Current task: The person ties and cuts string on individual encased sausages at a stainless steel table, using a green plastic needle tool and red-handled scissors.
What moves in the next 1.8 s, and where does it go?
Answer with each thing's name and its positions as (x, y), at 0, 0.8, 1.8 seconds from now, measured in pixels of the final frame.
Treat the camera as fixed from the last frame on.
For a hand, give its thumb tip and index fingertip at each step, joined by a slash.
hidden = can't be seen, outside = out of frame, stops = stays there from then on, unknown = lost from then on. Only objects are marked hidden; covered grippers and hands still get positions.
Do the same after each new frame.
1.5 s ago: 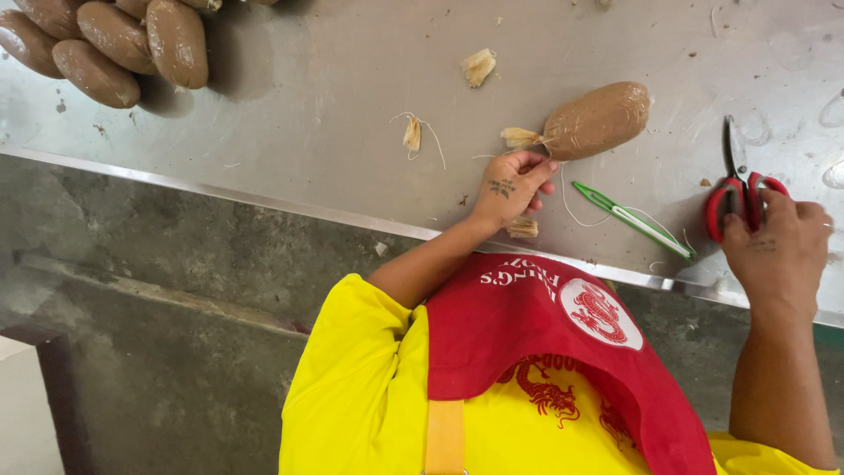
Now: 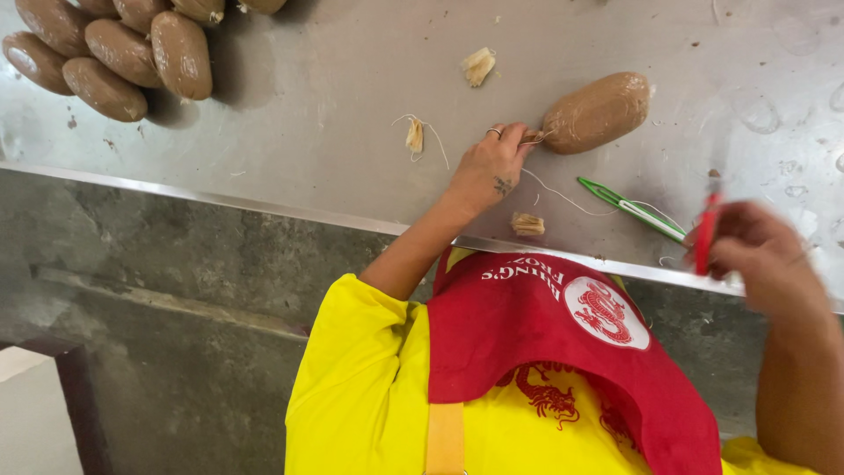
red-handled scissors: (711, 218) (563, 181) (589, 230)
left hand: (528, 149)/(522, 132) (535, 149)/(539, 141) (528, 138)/(524, 134)
right hand: (704, 239)/(702, 221) (548, 184)/(558, 207) (598, 223)/(583, 258)

